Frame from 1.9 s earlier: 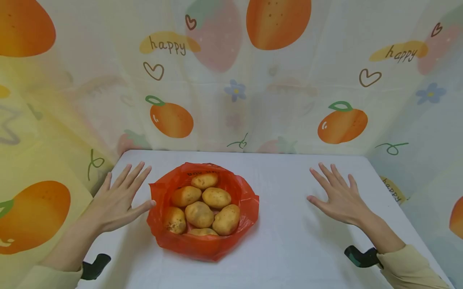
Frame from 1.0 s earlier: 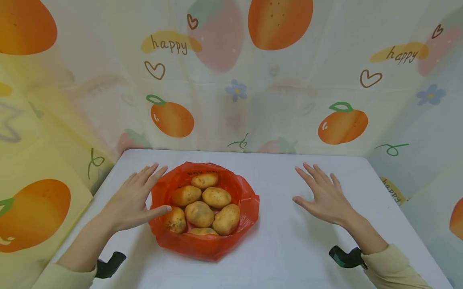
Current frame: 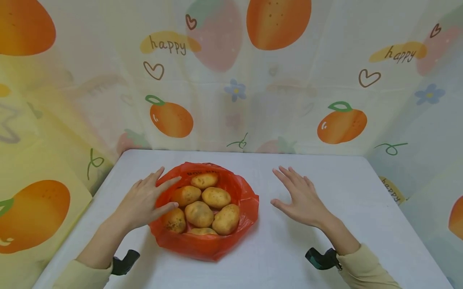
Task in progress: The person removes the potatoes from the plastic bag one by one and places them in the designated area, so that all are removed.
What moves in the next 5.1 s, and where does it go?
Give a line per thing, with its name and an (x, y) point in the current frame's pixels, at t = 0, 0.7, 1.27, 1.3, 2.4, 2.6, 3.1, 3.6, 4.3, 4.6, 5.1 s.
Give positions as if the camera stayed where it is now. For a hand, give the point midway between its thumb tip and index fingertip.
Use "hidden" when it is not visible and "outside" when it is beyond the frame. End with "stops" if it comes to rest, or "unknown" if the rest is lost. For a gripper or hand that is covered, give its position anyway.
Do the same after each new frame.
left hand: (175, 191) (168, 193) (167, 195) (167, 195) (163, 193) stops
right hand: (268, 185) (255, 181) (248, 180) (247, 180) (222, 195) (221, 199) (223, 205) (224, 211) (224, 215) stops

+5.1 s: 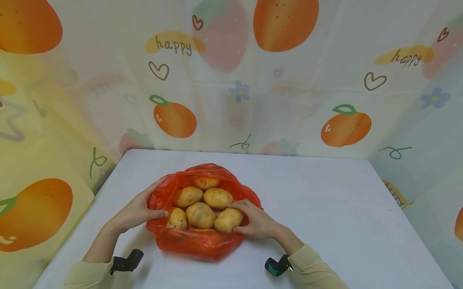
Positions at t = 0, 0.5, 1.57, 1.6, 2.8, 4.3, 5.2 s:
yellow potato: (229, 221) (230, 219) (244, 199) (245, 199) (265, 178) (277, 176) (277, 175)
right hand: (226, 217) (228, 215) (241, 197) (241, 197) (262, 176) (274, 175) (274, 173)

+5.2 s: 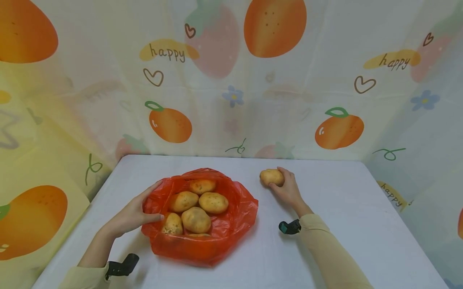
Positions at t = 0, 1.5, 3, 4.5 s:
right hand: (270, 176) (273, 172) (240, 175) (215, 194)

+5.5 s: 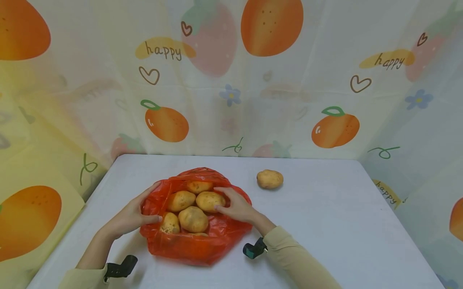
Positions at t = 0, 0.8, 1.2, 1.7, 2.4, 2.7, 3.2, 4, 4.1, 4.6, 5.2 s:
yellow potato: (211, 201) (210, 202) (210, 202) (210, 201) (212, 201) (217, 198) (223, 196) (239, 188) (242, 188) (255, 183) (271, 179)
right hand: (210, 197) (207, 197) (207, 197) (207, 197) (208, 196) (212, 195) (219, 193) (237, 186) (239, 186) (252, 183) (267, 178)

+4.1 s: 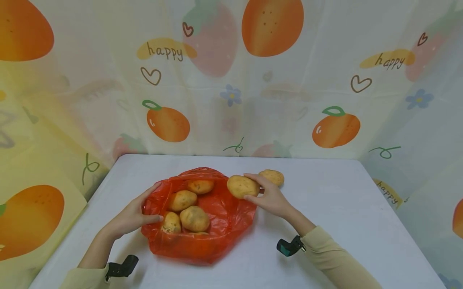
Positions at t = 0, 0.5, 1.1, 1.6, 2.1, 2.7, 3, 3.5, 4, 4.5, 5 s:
yellow potato: (243, 188) (255, 183) (271, 179) (285, 174) (293, 172) (295, 173) (295, 174) stops
right hand: (240, 185) (253, 182) (268, 177) (282, 172) (290, 171) (293, 172) stops

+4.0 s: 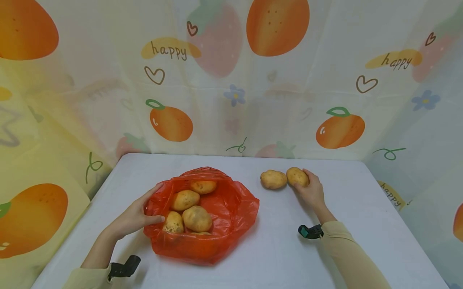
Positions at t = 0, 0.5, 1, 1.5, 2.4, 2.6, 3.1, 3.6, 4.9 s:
right hand: (295, 176) (295, 176) (294, 176) (296, 175) (291, 170) (285, 171) (268, 176) (250, 177) (213, 199)

